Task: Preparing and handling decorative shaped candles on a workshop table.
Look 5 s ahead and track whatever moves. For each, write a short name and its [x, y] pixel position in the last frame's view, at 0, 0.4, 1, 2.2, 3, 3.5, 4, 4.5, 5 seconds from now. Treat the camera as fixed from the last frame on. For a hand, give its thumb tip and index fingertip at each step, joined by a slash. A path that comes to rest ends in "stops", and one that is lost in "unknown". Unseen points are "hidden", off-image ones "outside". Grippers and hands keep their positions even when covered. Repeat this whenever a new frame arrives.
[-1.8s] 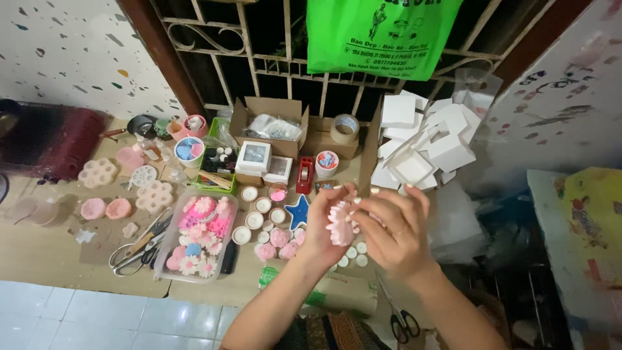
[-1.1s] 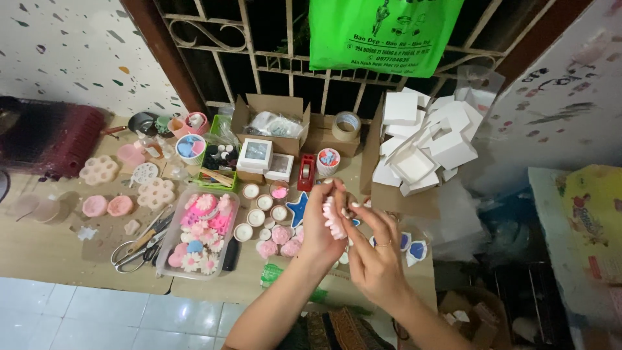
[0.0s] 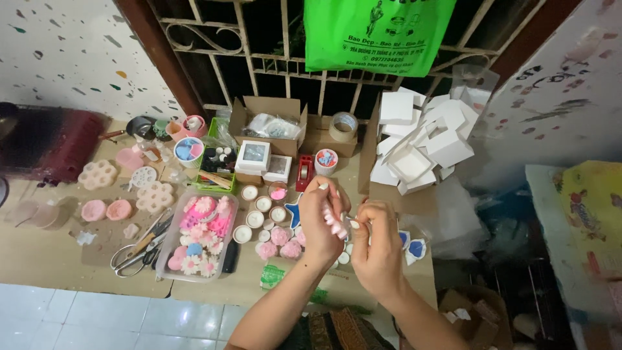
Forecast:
pink daisy-shaped candle: [333, 221] [336, 217] [326, 204] [291, 250] [195, 224] [189, 215] [189, 223] stops
left hand: [323, 187]/[334, 196] [328, 195]/[339, 192] [307, 176]/[330, 190] [286, 253]/[285, 247] [187, 221]/[188, 224] [206, 220]/[166, 219] [210, 246]/[185, 236] [272, 271]/[268, 268] [263, 304]/[257, 293]
right hand: [358, 220]/[362, 218] [350, 215]/[352, 209] [345, 220]/[354, 202] [299, 272]/[290, 240] unknown

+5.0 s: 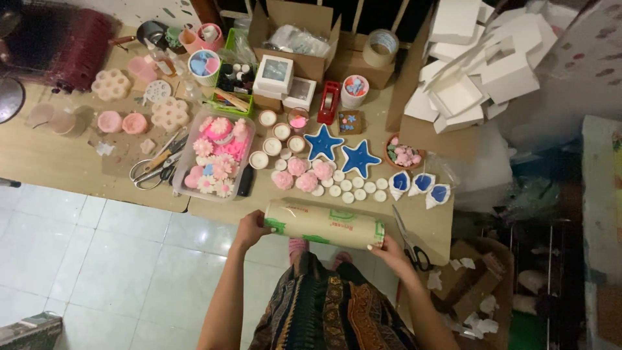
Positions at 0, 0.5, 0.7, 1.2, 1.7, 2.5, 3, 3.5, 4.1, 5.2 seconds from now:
pink daisy-shaped candle: [224, 165] [224, 165] [224, 165] [224, 165] [224, 165] [223, 157] [234, 155] [381, 173] hidden [350, 203]
cling film roll with green print: [324, 225] [322, 224] [322, 222] [321, 222] [318, 217] [312, 218] stops
left hand: [271, 231]/[265, 220] [271, 229]/[266, 220] [272, 224]/[267, 213] [274, 209]/[272, 213] [342, 220]/[348, 198] [353, 203]/[353, 195] [359, 183]/[359, 174] [357, 210]/[357, 209] [359, 205]/[365, 203] [364, 194]/[367, 192]
right hand: [369, 246]/[371, 235] [370, 223]/[370, 220] [373, 217]/[373, 216] [376, 217]/[375, 215] [370, 215]/[368, 208] [212, 167]/[197, 156] [229, 149]/[229, 145] [390, 180]/[390, 164] [367, 197]/[368, 192] [367, 199]/[356, 197]

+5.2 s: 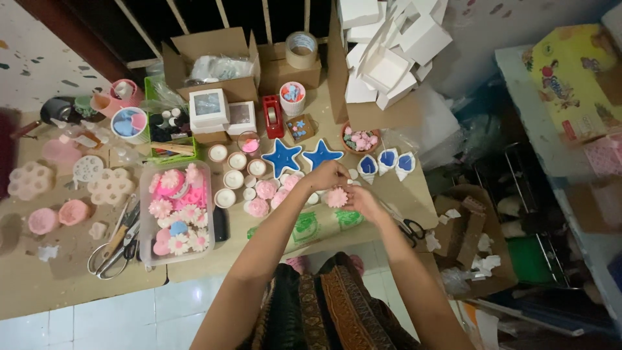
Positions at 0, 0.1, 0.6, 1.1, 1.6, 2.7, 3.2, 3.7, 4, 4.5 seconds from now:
black-handled scissors: [402, 225] [402, 225] [402, 225] [402, 225] [402, 225] [399, 219] [411, 234] [390, 231] [388, 231] [360, 233]
left hand: [346, 182]/[348, 179] [346, 181]/[348, 178] [344, 181]/[347, 179] [347, 183]/[350, 181] [337, 192]/[343, 190] [336, 199]/[340, 192] [339, 199]/[344, 191] [338, 199]/[344, 191] [336, 195]/[341, 188] [333, 194]/[336, 186]
right hand: [350, 187]/[340, 188] [353, 185]/[340, 188] [342, 210]/[349, 181] [340, 209]/[340, 184] [339, 207]/[337, 186] [401, 211]/[403, 208] [416, 249]/[423, 231] [396, 249]/[403, 230] [396, 248]/[403, 236] [369, 248]/[374, 235]

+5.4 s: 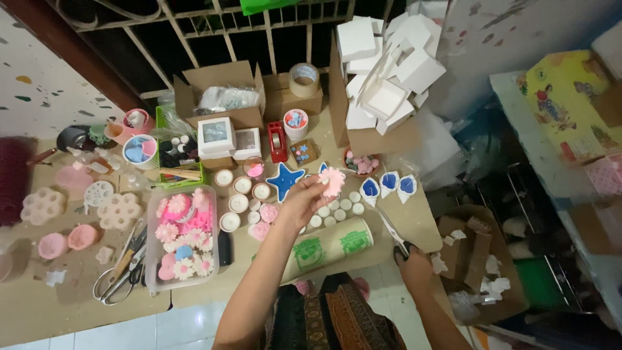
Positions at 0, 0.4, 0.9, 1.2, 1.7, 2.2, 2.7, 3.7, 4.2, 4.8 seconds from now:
pink daisy-shaped candle: [331, 181] [335, 182] [334, 179] [339, 177] [353, 175] [366, 205] [349, 186] [342, 185] [338, 186] [343, 174]
left hand: [323, 183]/[327, 178] [326, 186]/[332, 174] [323, 179]/[328, 167] [329, 178]/[336, 164] [341, 172]/[351, 166] [358, 199]/[368, 194] [347, 186]/[350, 178] [345, 192]/[337, 177] [341, 190]/[331, 175] [348, 182]/[328, 136]
right hand: [397, 255]/[409, 252] [383, 193]/[377, 192] [359, 193]/[360, 189] [357, 179]/[359, 179] [362, 173]/[363, 164] [365, 194]/[360, 175] [374, 180]/[367, 156] [359, 154]/[356, 155] [343, 166]/[325, 173] [359, 165]/[357, 157]

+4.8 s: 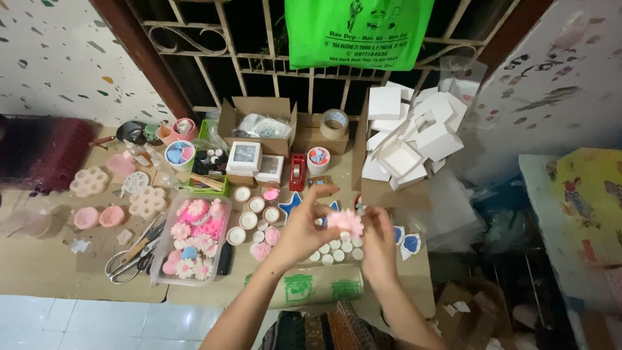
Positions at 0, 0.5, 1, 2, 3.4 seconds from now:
pink daisy-shaped candle: [345, 225] [355, 206] [353, 216] [350, 237] [342, 230]
left hand: [345, 235]/[338, 190] [353, 217]/[341, 167] [351, 225]/[337, 181] [348, 243]/[341, 190] [338, 239]/[340, 223]
right hand: [364, 220]/[364, 211] [361, 216]/[360, 207] [368, 212]/[367, 201] [354, 228]/[338, 227] [361, 235]/[364, 232]

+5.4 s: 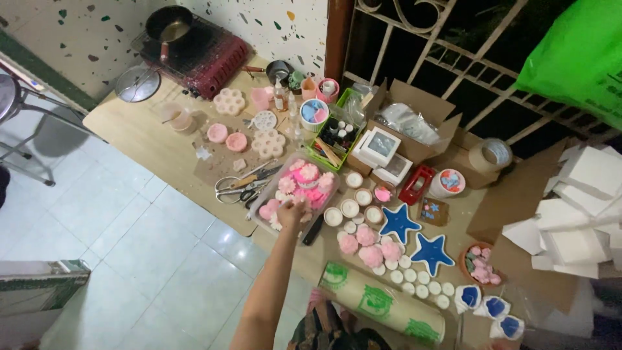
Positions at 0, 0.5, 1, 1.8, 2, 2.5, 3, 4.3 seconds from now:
pink daisy-shaped candle: [299, 202] [294, 187] stops
cling film roll with green print: [382, 302] [382, 302] [382, 302] [380, 318] [382, 319] [391, 311] [387, 306] [382, 309]
left hand: [302, 197]/[296, 201] [298, 188]/[293, 180] [299, 192]/[294, 180] [330, 296]/[331, 288] [330, 300]/[331, 290] [338, 298]/[338, 287] [335, 293]/[339, 280] [344, 264]/[343, 259]

